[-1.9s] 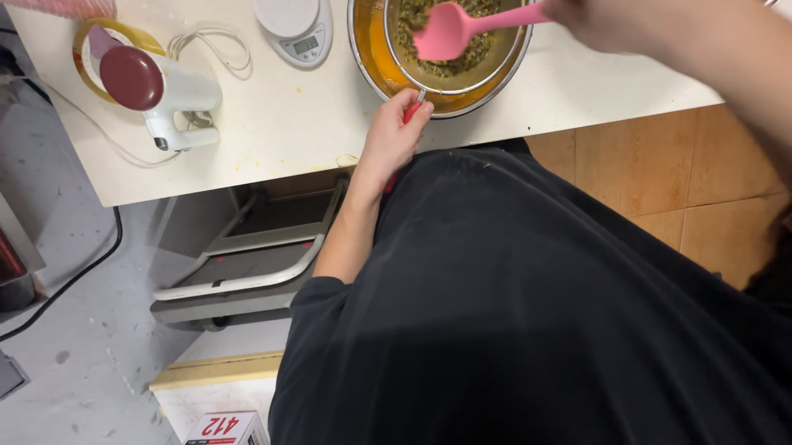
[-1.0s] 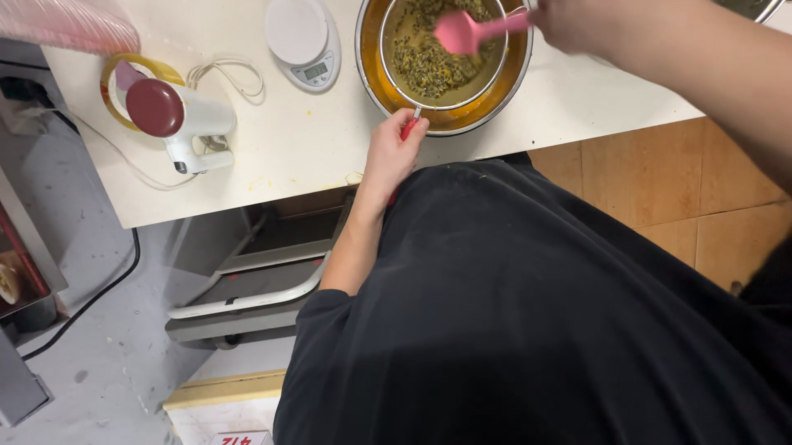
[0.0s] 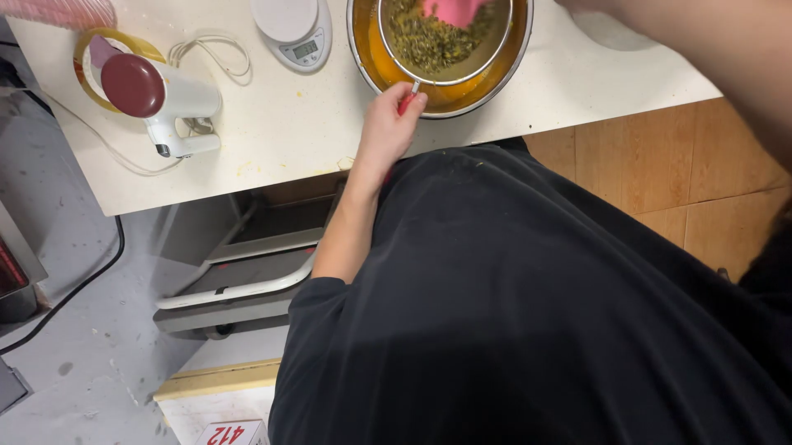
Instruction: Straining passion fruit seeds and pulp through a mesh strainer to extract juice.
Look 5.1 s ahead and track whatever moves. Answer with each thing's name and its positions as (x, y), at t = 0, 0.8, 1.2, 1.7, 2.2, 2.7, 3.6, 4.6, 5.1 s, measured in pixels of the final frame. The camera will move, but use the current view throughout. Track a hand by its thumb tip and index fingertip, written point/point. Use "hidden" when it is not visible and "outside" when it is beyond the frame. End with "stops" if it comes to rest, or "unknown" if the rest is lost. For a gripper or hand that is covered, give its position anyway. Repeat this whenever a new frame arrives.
metal mesh strainer with red handle: (444, 25) (444, 29) (445, 23) (471, 29) (468, 25) (476, 23) (450, 21) (448, 11) (450, 5)
pink silicone spatula: (460, 9) (502, 23) (501, 1) outside (552, 22) outside (502, 20) outside outside
left hand: (423, 97)/(417, 105) (425, 108)/(422, 117) (427, 102)/(429, 110) (446, 113)/(441, 113) (447, 108)/(442, 110) (452, 110)/(448, 112) (434, 106)/(433, 116) (421, 85)/(421, 101) (425, 78)/(424, 91)
right hand: (527, 29)/(552, 28) (542, 33)/(530, 24) outside/(534, 2) outside/(564, 12) outside/(610, 16) outside outside/(549, 8) outside outside

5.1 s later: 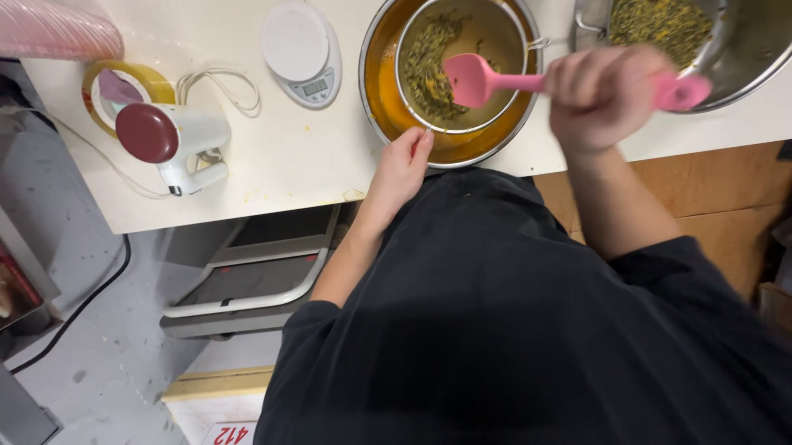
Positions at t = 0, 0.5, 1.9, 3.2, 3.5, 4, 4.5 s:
metal mesh strainer with red handle: (460, 64) (466, 66) (471, 58) (472, 62) (474, 66) (460, 60) (475, 73)
pink silicone spatula: (544, 83) (554, 71) (518, 56) (532, 58) (530, 76) (509, 49) (518, 89)
right hand: (628, 62)/(610, 95) (628, 44)/(618, 48) (567, 5)/(558, 40) (613, 5)/(595, 24) (584, 26)/(587, 59) outside/(554, 33) (564, 76)/(566, 108)

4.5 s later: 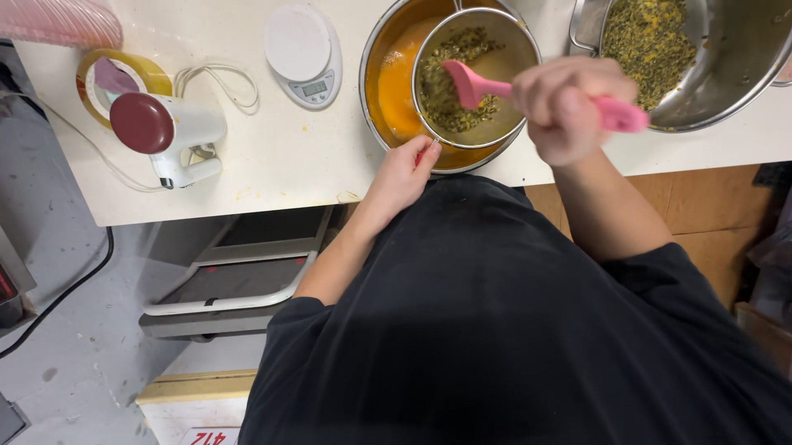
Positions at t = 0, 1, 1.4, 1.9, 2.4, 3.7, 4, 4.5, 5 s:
metal mesh strainer with red handle: (476, 78) (467, 64) (472, 70) (465, 62) (461, 63) (478, 68) (469, 57) (475, 67) (472, 66)
pink silicone spatula: (520, 93) (560, 72) (497, 120) (555, 94) (510, 96) (517, 60) (525, 57) (518, 76) (568, 59)
right hand: (565, 81)/(567, 113) (635, 67)/(619, 98) (508, 150)/(536, 153) (612, 115)/(599, 140) (528, 110)/(538, 131) (553, 35)/(547, 55) (568, 20)/(565, 34) (557, 32)/(559, 66) (631, 32)/(623, 68)

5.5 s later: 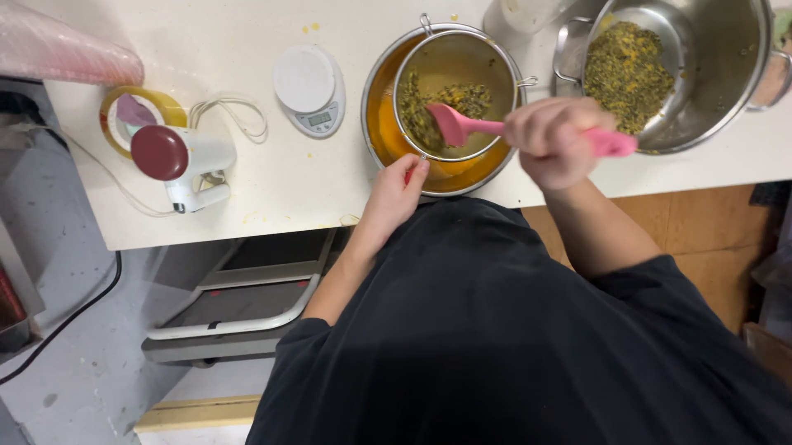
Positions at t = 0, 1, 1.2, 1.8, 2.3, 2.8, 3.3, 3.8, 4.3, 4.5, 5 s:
metal mesh strainer with red handle: (455, 95) (469, 102) (467, 103) (461, 100) (466, 113) (460, 105) (466, 119) (474, 119) (463, 120) (462, 115) (456, 125)
pink silicone spatula: (510, 129) (528, 106) (506, 119) (520, 83) (507, 86) (550, 157) (570, 180) (509, 252) (551, 323) (673, 250) (627, 142)
left hand: (426, 162)/(423, 168) (435, 167)/(433, 169) (433, 168)/(431, 173) (426, 167)/(424, 177) (431, 174)/(429, 181) (429, 171)/(428, 176) (435, 182)/(433, 187) (434, 181)/(434, 192) (425, 176)/(424, 195) (421, 175)/(420, 193) (394, 172)/(391, 194)
right hand: (561, 127)/(563, 149) (535, 79)/(545, 114) (547, 104)/(547, 136) (549, 24)/(551, 66) (543, 45)/(542, 72) (594, 177)/(592, 192) (636, 195)/(620, 203) (491, 329)/(521, 308) (561, 426)/(592, 398) outside/(754, 316) (733, 158)/(689, 148)

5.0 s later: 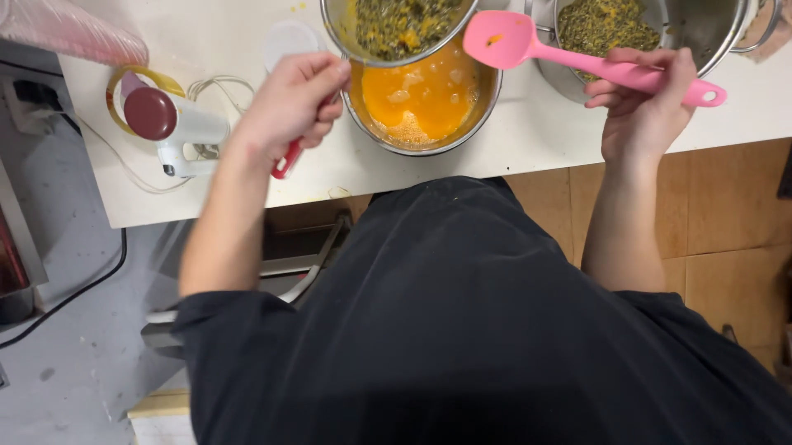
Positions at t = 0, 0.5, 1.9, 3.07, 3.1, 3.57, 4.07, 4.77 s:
metal mesh strainer with red handle: (398, 12) (408, 10) (430, 23) (421, 41) (419, 41) (420, 44) (422, 44) (426, 48)
pink silicone spatula: (592, 64) (666, 34) (617, 52) (654, 33) (660, 33) (631, 41) (636, 64) (552, 47)
left hand: (345, 66)/(345, 90) (349, 58)/(344, 88) (368, 75)/(365, 96) (354, 99)/(349, 121) (352, 98)/(348, 121) (357, 99)/(349, 122) (362, 98)/(359, 119) (379, 101)/(372, 124)
right hand: (695, 60)/(653, 61) (743, 88)/(709, 88) (635, 124)/(630, 111) outside/(766, 116) outside/(771, 119) (773, 97)/(744, 114) (755, 103)/(718, 123) (637, 17)/(620, 35)

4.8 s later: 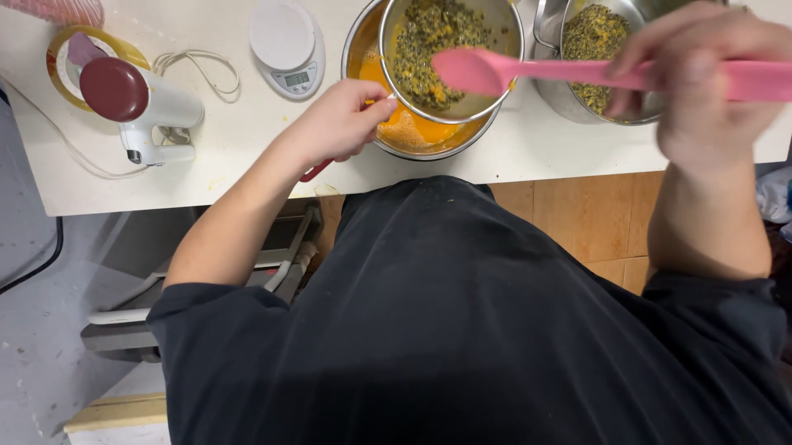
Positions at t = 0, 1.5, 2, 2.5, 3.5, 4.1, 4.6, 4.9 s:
metal mesh strainer with red handle: (450, 51) (269, 77) (252, 92) (266, 104) (286, 122) (478, 41) outside outside
pink silicone spatula: (600, 73) (655, 69) (743, 62) (642, 33) (558, 59) (596, 50) (569, 64) (554, 80)
left hand: (394, 101)/(384, 125) (355, 15)/(342, 37) (343, 30)/(320, 69) unknown
right hand: (702, 57)/(668, 70) (680, 72)/(654, 60) (708, 32)/(677, 36) (671, 18)/(638, 34) (611, 74)/(586, 75) (616, 53)/(596, 52) (611, 77)/(596, 74) (575, 79)/(560, 78)

